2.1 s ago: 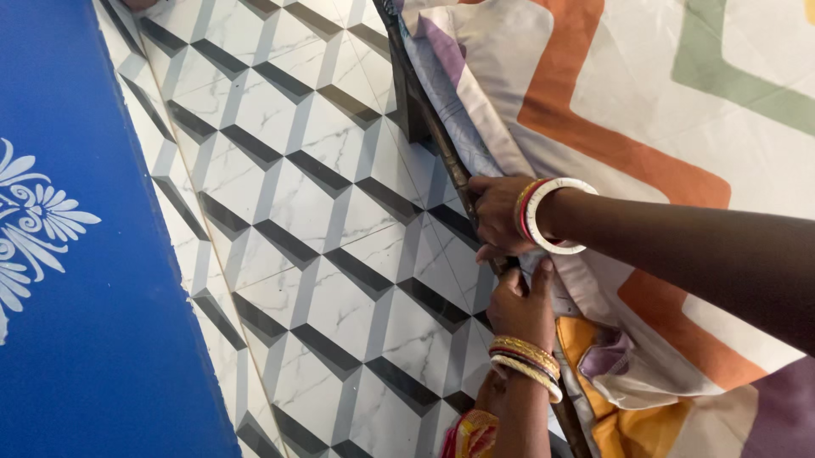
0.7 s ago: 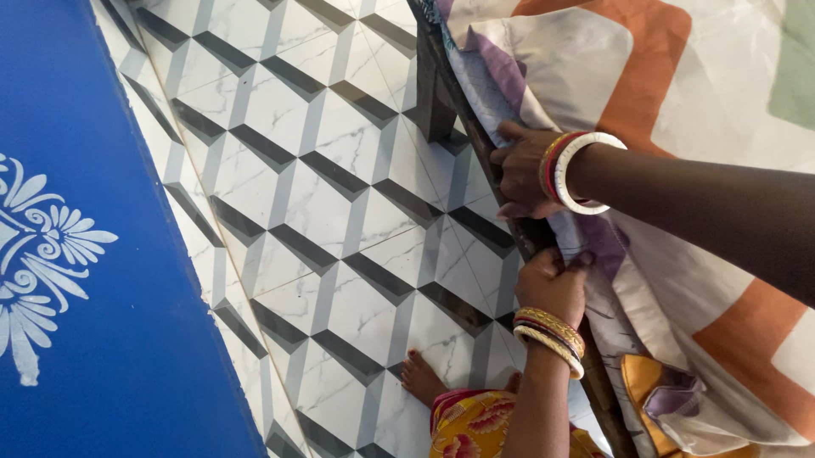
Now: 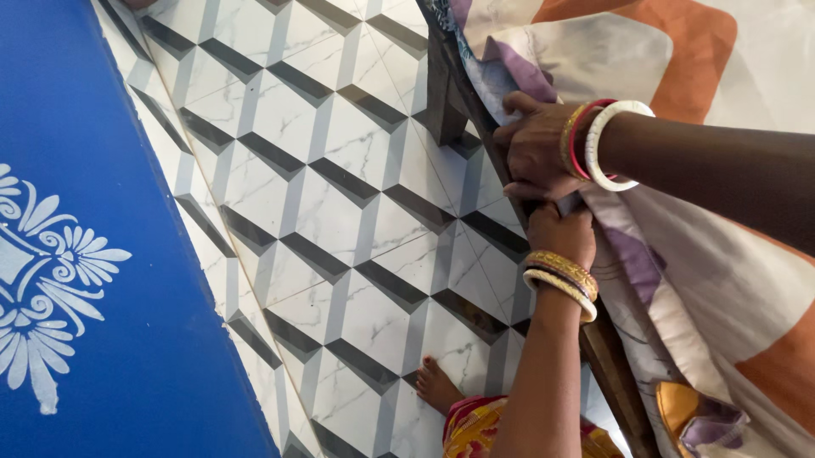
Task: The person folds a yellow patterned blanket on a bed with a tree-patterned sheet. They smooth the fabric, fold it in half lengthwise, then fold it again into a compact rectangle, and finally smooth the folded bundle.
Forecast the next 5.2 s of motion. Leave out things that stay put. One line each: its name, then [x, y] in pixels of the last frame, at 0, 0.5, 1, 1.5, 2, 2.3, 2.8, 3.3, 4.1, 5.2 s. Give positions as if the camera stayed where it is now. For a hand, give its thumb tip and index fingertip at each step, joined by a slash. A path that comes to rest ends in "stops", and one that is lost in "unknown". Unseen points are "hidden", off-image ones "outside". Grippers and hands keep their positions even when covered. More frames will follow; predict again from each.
white tree-patterned bedsheet: [573, 210] [559, 179] [540, 139] outside outside outside outside outside outside outside
left hand: [582, 215]/[574, 218] [572, 180]/[563, 174] [558, 154]/[562, 164] [541, 118]/[528, 132] [517, 74]/[511, 82] [503, 73]/[496, 57] [474, 15]/[436, 3] [478, 34]/[469, 21] [472, 15]/outside outside
right hand: [508, 193]/[563, 181] [478, 151]/[515, 143] [479, 106]/[513, 99] [456, 87]/[502, 65] [439, 48]/[490, 34] outside outside/[469, 4] outside outside outside

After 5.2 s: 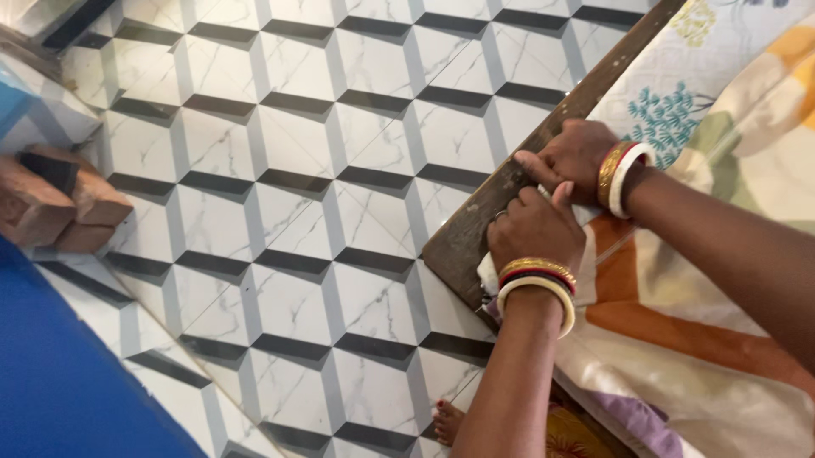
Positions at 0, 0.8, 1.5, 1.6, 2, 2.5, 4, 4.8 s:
white tree-patterned bedsheet: [669, 95] [700, 45] outside outside outside outside outside outside
left hand: [568, 184]/[539, 207] [583, 134]/[560, 166] [598, 135]/[571, 155] [602, 133]/[573, 150] [599, 136]/[576, 151] [597, 132]/[579, 152] [709, 32]/[667, 45] [705, 29]/[684, 43]
right hand: [522, 159]/[561, 180] [550, 141]/[580, 156] [568, 112]/[602, 131] [572, 113]/[611, 129] [600, 81]/[650, 99] [559, 105]/[593, 124] [665, 66]/[706, 37] [657, 66]/[709, 33]

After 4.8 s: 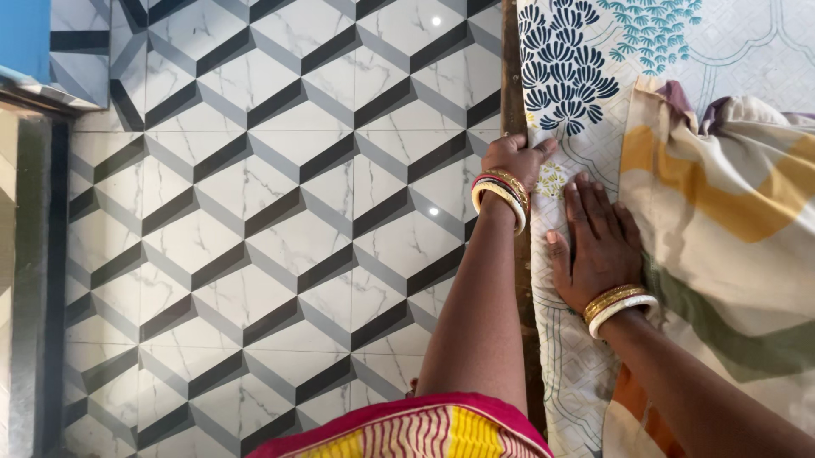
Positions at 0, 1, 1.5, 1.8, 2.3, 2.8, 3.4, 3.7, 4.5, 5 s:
white tree-patterned bedsheet: [637, 76] [657, 43] [646, 44] [658, 23] [666, 14] [653, 20] [645, 26] [635, 24] outside outside
left hand: [555, 141]/[544, 146] [551, 106]/[535, 121] [546, 107]/[535, 134] [557, 68]/[522, 93] [554, 63]/[544, 81] [541, 62]/[525, 71] [544, 22]/[533, 57] [547, 45]/[527, 71] [542, 16]/[542, 31] outside/[533, 17]
right hand: [554, 233]/[571, 183] [546, 216]/[560, 172] [551, 130]/[568, 92] [545, 120]/[553, 84] [544, 128]/[556, 87] [546, 129]/[556, 89] [542, 129]/[554, 89] [543, 133]/[554, 96] [545, 47]/[559, 21] [542, 37]/[551, 24]

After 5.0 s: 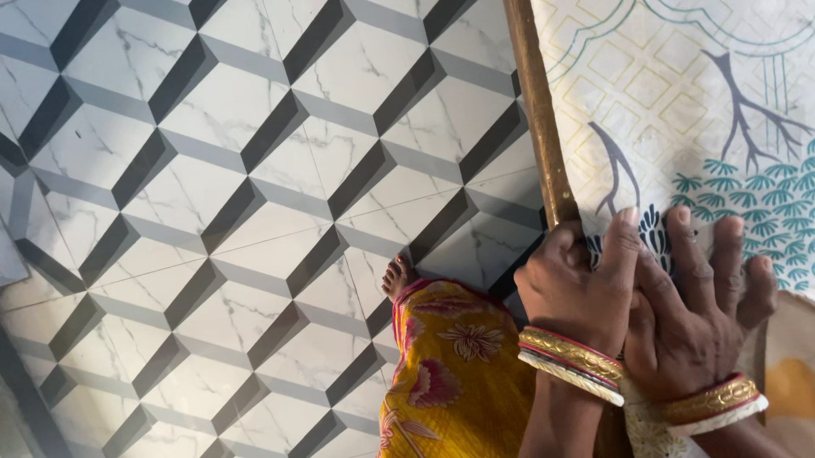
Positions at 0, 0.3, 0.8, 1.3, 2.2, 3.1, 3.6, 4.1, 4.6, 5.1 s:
white tree-patterned bedsheet: [681, 159] [686, 139] [687, 100] [683, 71] outside [681, 144] [697, 364] [687, 327] [695, 295] [720, 253]
left hand: [628, 210]/[609, 245] [622, 182]/[600, 226] [615, 111]/[591, 152] [598, 29]/[571, 44] outside/[549, 36] [598, 126]/[589, 162] [649, 283]/[605, 283] [610, 268]/[605, 280] [639, 195]/[615, 199] [620, 152]/[589, 155]
right hand: [632, 282]/[631, 237] [630, 276]/[661, 219] [630, 142]/[654, 81] [627, 41]/outside [597, 50]/[582, 17] [718, 108]/[719, 51] [629, 349]/[628, 289] [732, 252]/[778, 188] [637, 316]/[602, 293] [644, 162]/[653, 82]

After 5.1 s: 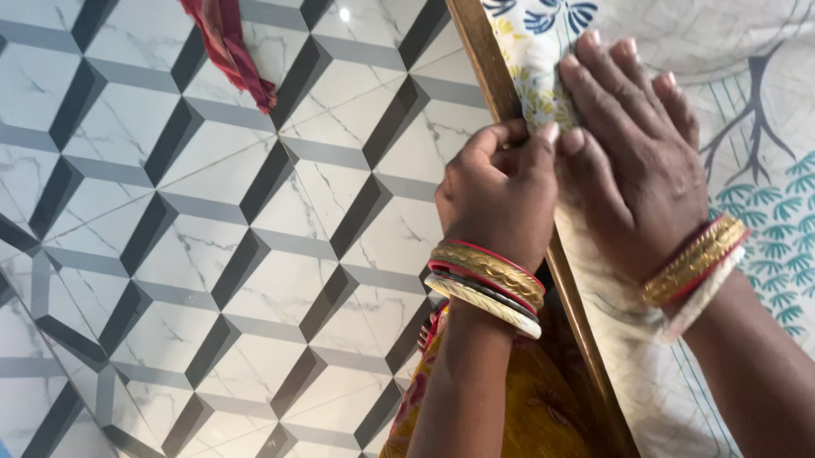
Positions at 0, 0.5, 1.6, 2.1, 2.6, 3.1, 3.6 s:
white tree-patterned bedsheet: [681, 204] [656, 134] [650, 37] outside outside outside outside
left hand: [556, 121]/[536, 132] [545, 52]/[528, 94] outside outside outside outside outside
right hand: [574, 124]/[571, 45] [666, 30]/outside outside outside outside outside outside

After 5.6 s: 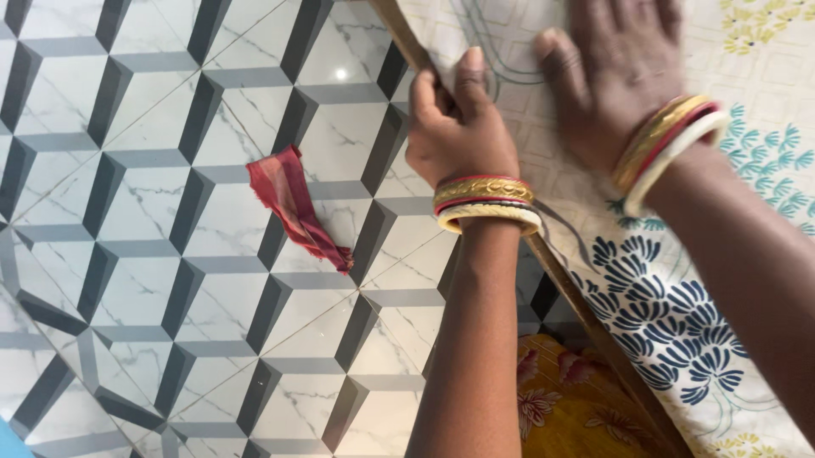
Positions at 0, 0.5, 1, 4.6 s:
white tree-patterned bedsheet: [643, 210] [720, 222] [794, 243] [729, 187]
left hand: [474, 48]/[460, 73] [468, 65]/[418, 54] [771, 112]/[729, 51] [464, 91]/[437, 89]
right hand: [550, 66]/outside outside outside unknown

